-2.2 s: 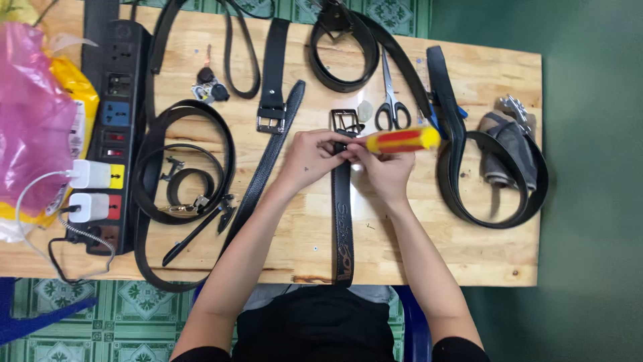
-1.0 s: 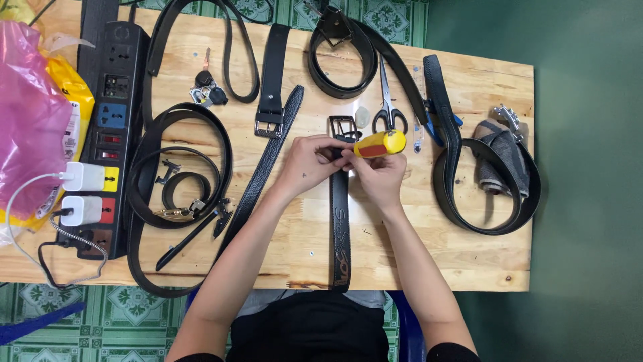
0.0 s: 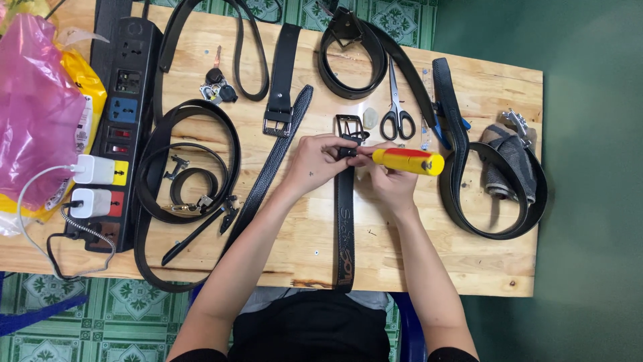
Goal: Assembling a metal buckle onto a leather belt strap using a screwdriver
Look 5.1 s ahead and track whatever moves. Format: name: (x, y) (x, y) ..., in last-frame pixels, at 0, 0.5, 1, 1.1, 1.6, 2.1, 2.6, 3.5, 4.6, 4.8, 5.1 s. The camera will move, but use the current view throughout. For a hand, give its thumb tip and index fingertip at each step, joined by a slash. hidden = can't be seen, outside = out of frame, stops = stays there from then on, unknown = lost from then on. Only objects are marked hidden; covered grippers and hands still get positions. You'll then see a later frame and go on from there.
yellow and red screwdriver: (398, 159) (407, 165) (399, 187) (387, 194) (385, 201) (388, 200) (391, 198) (411, 173) (409, 166) stops
black lettered belt with metal buckle: (345, 201) (346, 204) (343, 208) (341, 209) (341, 212) (339, 213) (338, 213) (345, 206) (347, 194) (349, 194) (353, 199)
left hand: (350, 160)/(358, 140) (353, 161)/(358, 144) (347, 162)/(358, 147) (346, 163)/(356, 147) (344, 163)/(356, 149) (344, 165)/(354, 151) (342, 164)/(354, 152) (347, 153)/(348, 131) (338, 139)/(334, 110) stops
right hand: (356, 155)/(359, 150) (378, 152)/(429, 119) (405, 201)/(408, 189) (398, 211)/(393, 205) (386, 221)/(391, 205) (395, 219)/(399, 206) (390, 215)/(404, 203) (401, 183)/(414, 180) (342, 159)/(364, 145) (344, 159)/(362, 142) (349, 159)/(374, 145)

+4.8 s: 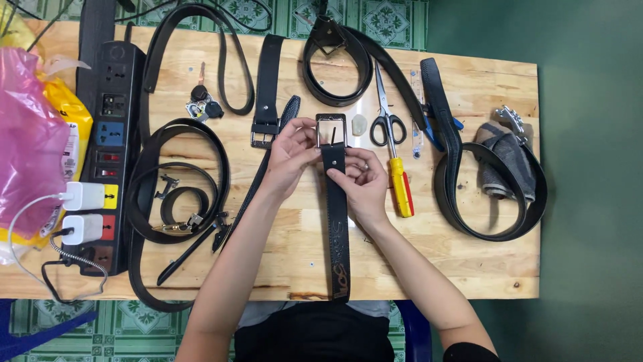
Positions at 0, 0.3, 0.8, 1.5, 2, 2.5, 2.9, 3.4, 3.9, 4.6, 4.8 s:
black lettered belt with metal buckle: (338, 206) (341, 212) (346, 226) (344, 226) (347, 215) (345, 216) stops
left hand: (323, 150)/(315, 122) (322, 147)/(319, 118) (324, 172)/(329, 159) (330, 167)/(309, 161) (322, 143)/(316, 124) (330, 143)/(331, 132) (334, 154)/(331, 135) (335, 153)/(334, 136) (313, 133)/(317, 122) (337, 163)/(326, 120) (336, 159)/(328, 125)
right hand: (331, 171)/(348, 152) (334, 171)/(358, 156) (337, 176)/(332, 182) (335, 175)/(335, 177) (340, 171)/(340, 143) (337, 158)/(337, 151) (344, 155)/(345, 150) (342, 154)/(344, 149) (331, 169)/(341, 137) (341, 164)/(349, 133) (342, 163)/(347, 138)

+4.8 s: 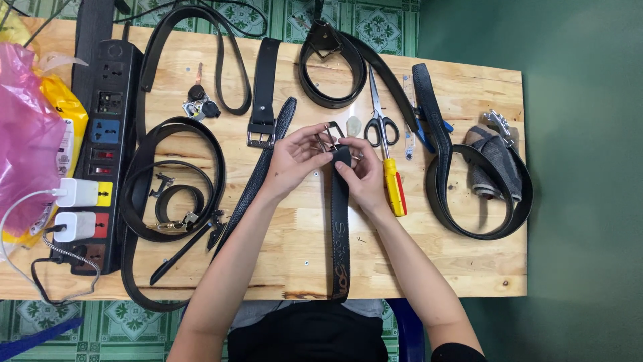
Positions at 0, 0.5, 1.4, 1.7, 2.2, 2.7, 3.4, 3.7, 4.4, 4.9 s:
black lettered belt with metal buckle: (340, 209) (335, 208) (329, 212) (328, 211) (319, 207) (324, 207) (327, 209) (332, 211) (329, 217) (331, 219)
small black leather keeper loop: (339, 152) (339, 152) (339, 152) (339, 152) (339, 152) (340, 149) (354, 140) (355, 132) (343, 146) (342, 148)
left hand: (333, 158)/(326, 124) (325, 150)/(320, 118) (321, 143)/(307, 119) (320, 141)/(306, 120) (305, 132)/(289, 111) (307, 148)/(299, 107) (309, 150)/(308, 114) (318, 152)/(322, 124) (334, 161)/(329, 135) (338, 166)/(333, 140)
right hand: (338, 161)/(343, 137) (331, 166)/(343, 141) (324, 173)/(335, 144) (323, 172)/(335, 141) (319, 175)/(323, 148) (337, 157)/(334, 152) (350, 152)/(353, 138) (348, 153)/(357, 130) (347, 156)/(349, 143) (350, 149)/(350, 140)

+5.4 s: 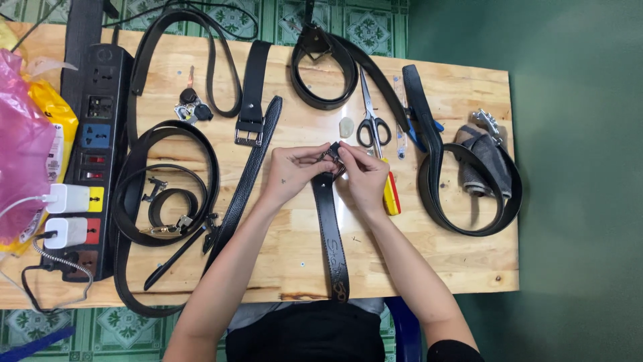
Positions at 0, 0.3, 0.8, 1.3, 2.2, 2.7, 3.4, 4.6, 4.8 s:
black lettered belt with metal buckle: (328, 219) (329, 218) (327, 220) (328, 219) (322, 220) (319, 219) (324, 216) (324, 214) (318, 210)
small black leather keeper loop: (334, 150) (331, 149) (327, 154) (332, 150) (325, 151) (323, 152) (349, 141) (347, 161) (339, 191)
left hand: (334, 167)/(329, 142) (332, 165)/(328, 138) (329, 169)/(326, 140) (328, 159)/(325, 137) (316, 149)/(325, 135) (309, 148)/(320, 137) (307, 145)/(305, 123) (306, 143)/(303, 127) (295, 135)/(292, 123)
right hand: (340, 151)/(341, 142) (339, 148)/(342, 140) (330, 154)/(326, 143) (335, 154)/(333, 139) (331, 165)/(333, 148) (327, 168)/(333, 153) (344, 151)/(351, 152) (343, 168)/(338, 155) (318, 198)/(326, 204)

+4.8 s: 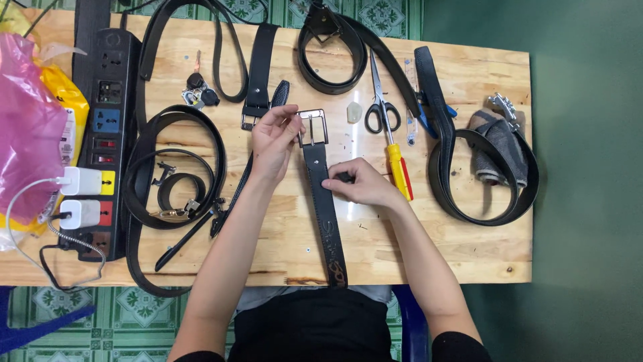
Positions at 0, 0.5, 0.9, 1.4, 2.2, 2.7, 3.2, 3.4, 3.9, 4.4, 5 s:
black lettered belt with metal buckle: (323, 196) (335, 195) (359, 186) (324, 176) (353, 174) (360, 166) (320, 134) (351, 134) (339, 133) (373, 136) (364, 141)
small black leather keeper loop: (344, 177) (358, 165) (394, 151) (355, 182) (389, 156) (368, 173) (345, 192) (369, 174) (364, 177) (387, 160) (380, 159)
left hand: (299, 120)/(297, 108) (324, 139)/(320, 103) (343, 203)/(349, 197) (315, 156)/(309, 154) (325, 222)/(338, 195) (347, 215)/(342, 201) (320, 136)/(313, 118) (344, 182)/(339, 165) (338, 201)/(334, 192) (340, 204)/(341, 185) (348, 205)/(355, 184)
right hand: (323, 183)/(330, 190) (337, 160)/(339, 170) (385, 132)/(379, 141) (333, 176)/(337, 178) (376, 145)/(380, 160) (379, 162)/(373, 165) (316, 194)/(334, 201) (348, 164)/(358, 178) (333, 179)/(346, 183) (364, 150)/(365, 166) (355, 150)/(362, 165)

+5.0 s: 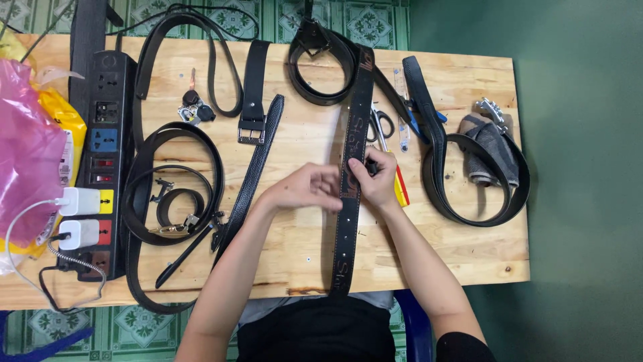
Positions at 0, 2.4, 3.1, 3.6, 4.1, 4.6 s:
black lettered belt with metal buckle: (356, 151) (224, 310) (330, 197) (340, 235) (322, 230) (327, 204)
small black leather keeper loop: (372, 167) (369, 325) hidden hidden (365, 338) (389, 228)
right hand: (348, 159)/(355, 174) (354, 333)/(348, 321) (292, 247)/(288, 226) (290, 325)/(308, 303) (339, 320)/(354, 324) (381, 235)/(379, 227)

